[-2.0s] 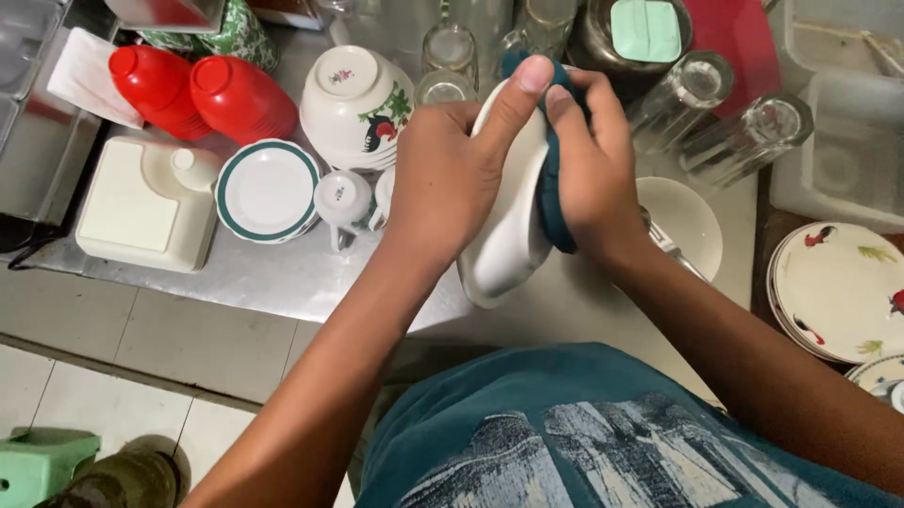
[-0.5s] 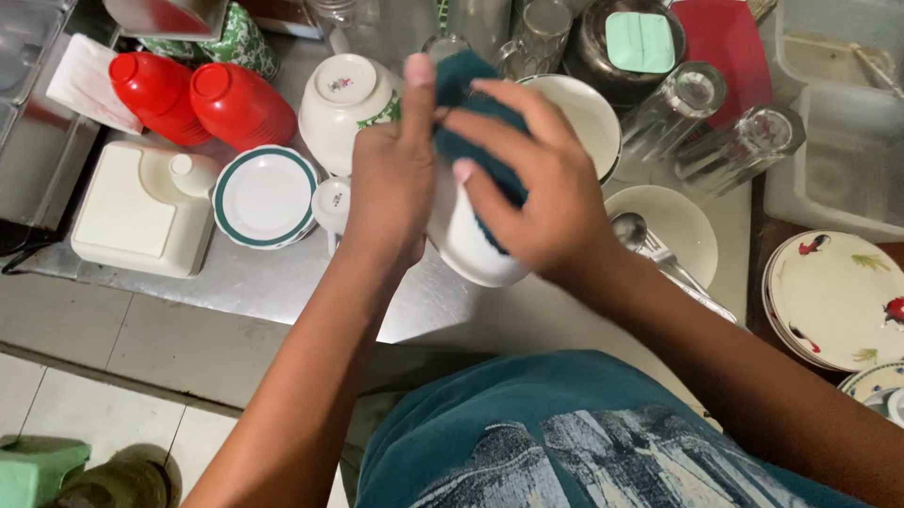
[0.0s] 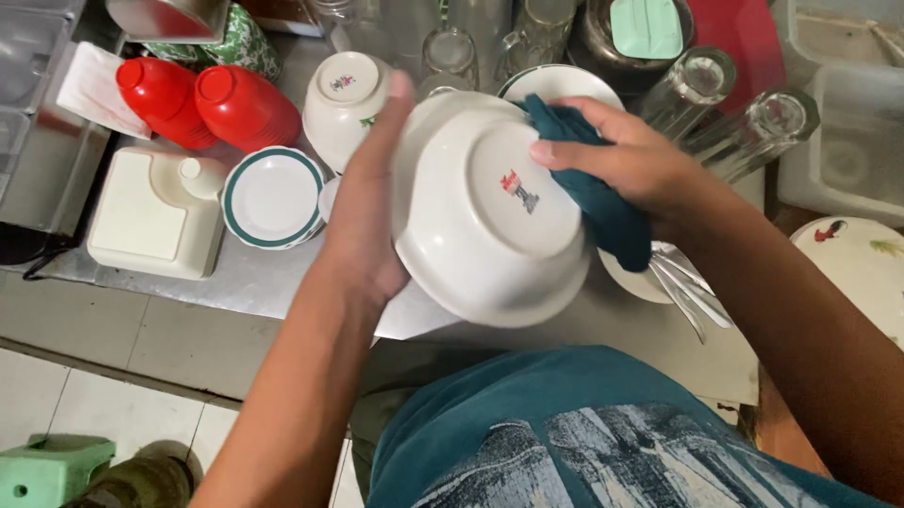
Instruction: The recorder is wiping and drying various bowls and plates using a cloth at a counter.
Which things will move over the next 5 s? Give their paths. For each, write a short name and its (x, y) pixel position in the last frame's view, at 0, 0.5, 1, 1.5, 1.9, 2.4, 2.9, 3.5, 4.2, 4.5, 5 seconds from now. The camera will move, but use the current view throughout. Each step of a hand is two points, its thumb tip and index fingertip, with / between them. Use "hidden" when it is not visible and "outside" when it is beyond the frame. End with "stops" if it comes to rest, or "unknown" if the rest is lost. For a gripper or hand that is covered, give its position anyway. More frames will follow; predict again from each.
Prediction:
white deep plate with rooster pattern: (487, 209) (471, 195) (481, 192) (467, 232) (468, 213) (479, 208) (488, 235) (494, 247) (495, 244) (482, 234) (484, 254)
dark teal cloth: (593, 190) (562, 205) (563, 168) (488, 190) (516, 168) (461, 193) (508, 159) (508, 172) (484, 177) (482, 160) (538, 189)
left hand: (390, 79)/(468, 109) (418, 139)/(479, 123) (397, 122)/(481, 99) (382, 158)/(456, 128) (372, 146)/(450, 117) (375, 135)/(454, 116) (395, 153)/(472, 131) (364, 160)/(475, 138) (368, 148)/(482, 130) (369, 133)/(482, 113) (429, 171)/(505, 167)
right hand: (539, 147)/(531, 111) (528, 156)/(516, 155) (541, 146)/(538, 119) (503, 215)/(474, 138) (503, 226)/(485, 182) (475, 223)/(445, 165) (461, 191)/(441, 127) (478, 190)/(450, 158) (477, 186)/(458, 141) (477, 167)/(453, 114) (471, 153)/(457, 132)

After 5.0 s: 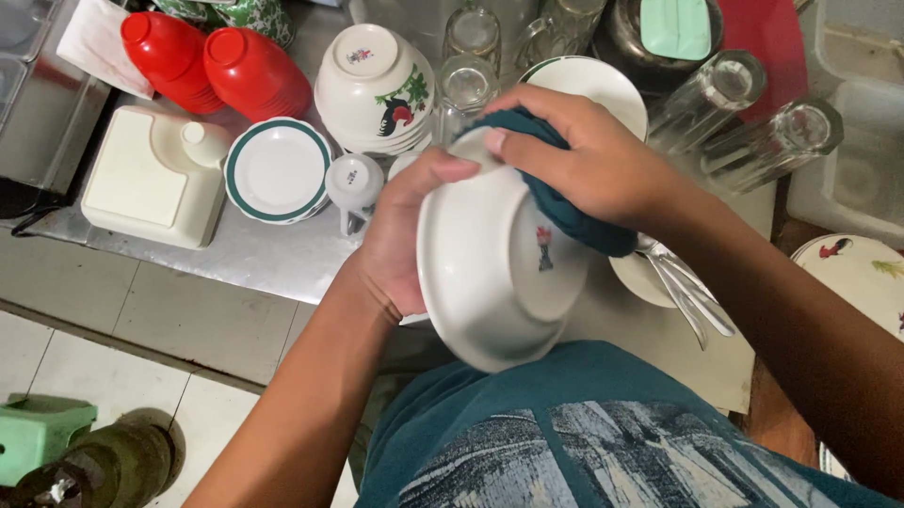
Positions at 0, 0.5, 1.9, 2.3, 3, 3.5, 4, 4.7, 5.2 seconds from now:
white deep plate with rooster pattern: (501, 254) (529, 257) (538, 221) (515, 229) (486, 241) (479, 206) (439, 199) (483, 216) (453, 248)
dark teal cloth: (562, 190) (610, 204) (633, 197) (612, 210) (579, 211) (577, 213) (487, 227) (385, 246) (468, 188)
left hand: (453, 163)/(529, 165) (518, 156)/(508, 208) (530, 107)/(500, 151) (496, 122)/(470, 179) (429, 138)/(415, 183) (380, 141)/(407, 177) (376, 132)/(441, 112) (394, 203)/(422, 159) (359, 193)/(403, 150)
right hand: (496, 147)/(481, 124) (543, 142)/(541, 167) (571, 132)/(579, 161) (555, 163)/(557, 180) (530, 143)/(520, 154) (539, 148)/(531, 162) (445, 243)/(443, 207) (375, 377)/(317, 223) (436, 320)/(392, 208)

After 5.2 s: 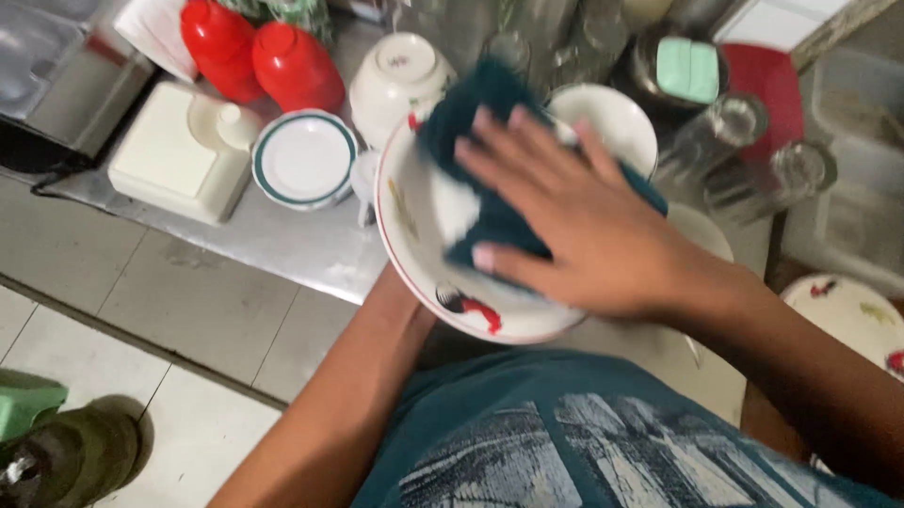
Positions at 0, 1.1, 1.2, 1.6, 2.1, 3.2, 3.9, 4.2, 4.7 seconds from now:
white deep plate with rooster pattern: (487, 233) (355, 249) (381, 254) (473, 219) (731, 318) (857, 333) (888, 339) (857, 340) (857, 340)
dark teal cloth: (508, 176) (521, 257) stops
left hand: (407, 170)/(450, 137) (368, 205)/(418, 189) (379, 186)/(434, 170) (431, 179)/(489, 175) (473, 250)/(495, 257) (562, 328)/(562, 328) (530, 309)/(535, 308) (477, 294)/(489, 294) (441, 268)/(458, 273)
right hand: (480, 282)/(451, 173) (509, 318)/(524, 272) (520, 287)/(494, 302) (523, 283)/(514, 289) (713, 379)/(678, 364) (807, 350)/(787, 351) (821, 367)/(785, 366) (851, 399)/(797, 385) (818, 443)/(809, 429)

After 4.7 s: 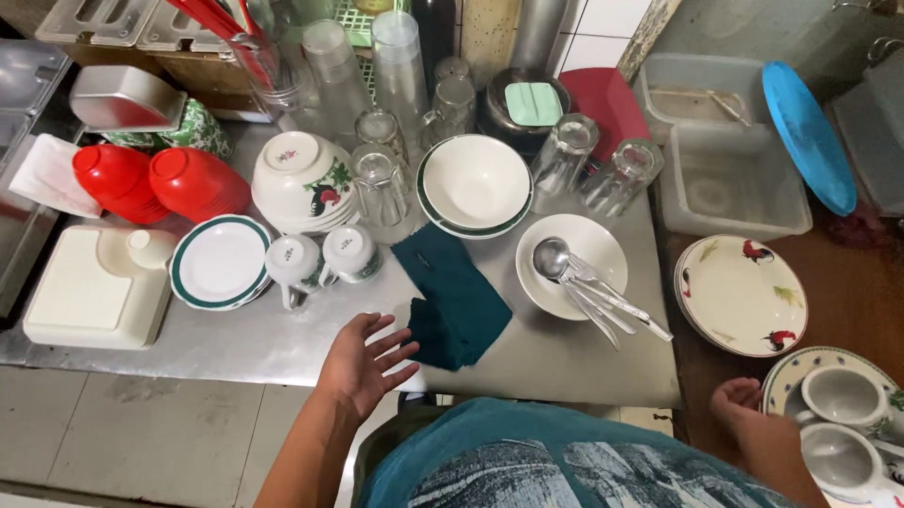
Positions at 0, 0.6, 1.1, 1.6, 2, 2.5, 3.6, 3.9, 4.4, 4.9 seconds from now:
bunch of metal spoons and forks: (588, 285) (588, 285) (588, 285) (588, 285) (585, 278) (583, 276) (605, 284) (612, 281) (569, 277) (607, 282)
left hand: (372, 317)/(394, 319) (355, 309)/(379, 312) (262, 343)/(296, 338) (294, 325)/(324, 323) (325, 335)/(352, 334) (326, 337)/(354, 334) (327, 336)/(355, 334) (328, 335)/(355, 334) (323, 348)/(350, 346) (330, 339)/(357, 336)
right hand: (777, 401)/(764, 389) (755, 359)/(728, 365) (483, 304)/(481, 317) (473, 329)/(474, 297) (584, 312)/(590, 296) (586, 312)/(597, 284) (604, 271)/(592, 295) (601, 271)/(597, 298) (578, 285)/(569, 303) (603, 291)/(591, 313)

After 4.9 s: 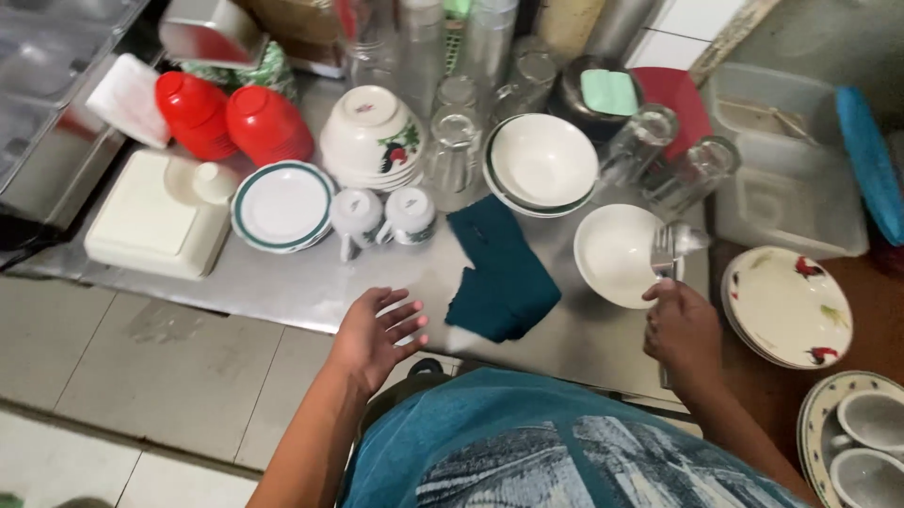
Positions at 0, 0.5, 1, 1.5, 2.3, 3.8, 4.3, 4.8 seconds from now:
bunch of metal spoons and forks: (668, 275) (686, 299) (689, 305) (698, 323) stops
plain white bowl: (627, 255) (627, 255) (627, 255) (630, 247) (677, 252) (866, 202) outside (901, 176)
left hand: (387, 294)/(409, 295) (419, 289)/(440, 293) (435, 293)/(451, 298) (429, 293)/(448, 298) (445, 281)/(461, 288) (507, 268)/(493, 280) stops
right hand: (663, 284)/(647, 304) (686, 323)/(688, 334) (677, 337)/(695, 316) (642, 287)/(641, 278) (692, 292)/(698, 274) (869, 248)/(896, 216) outside (897, 221)/outside

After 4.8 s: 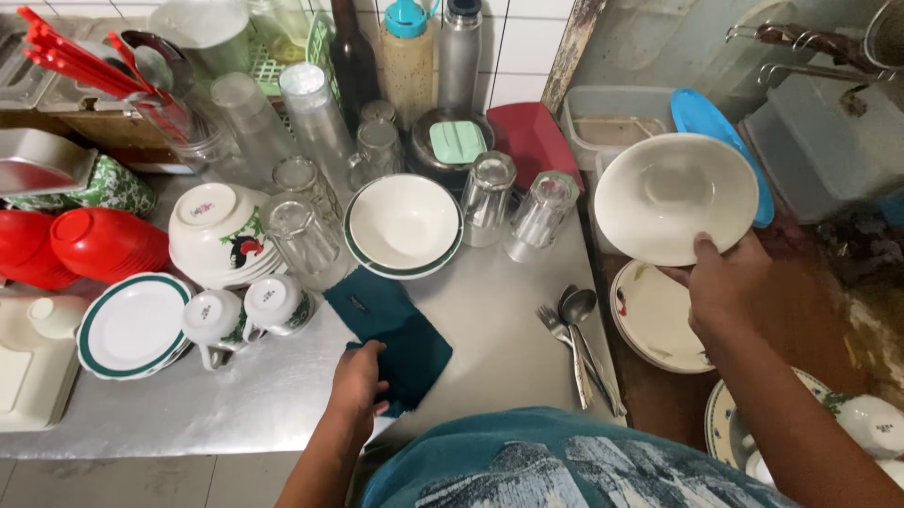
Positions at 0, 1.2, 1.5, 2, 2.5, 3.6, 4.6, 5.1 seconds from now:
dark teal cloth: (394, 336) (394, 336) (379, 335) (246, 304) (80, 341) (38, 409) (206, 394) (223, 339)
plain white bowl: (675, 199) (264, 353) (206, 374) (208, 321) (201, 333) (179, 332) (245, 348) (285, 311)
left hand: (380, 343)/(377, 351) (168, 356)/(225, 317) (97, 379)/(164, 333) (93, 309)/(163, 272) (84, 323)/(142, 286) (67, 336)/(126, 314) (129, 322)/(215, 295) (167, 279)/(231, 255)
right hand: (699, 232)/(708, 210) (377, 368)/(387, 308) (383, 361)/(388, 311) (242, 297)/(242, 223) (108, 395)/(68, 355) (68, 476)/(27, 410) (227, 427)/(177, 382) (249, 369)/(199, 329)

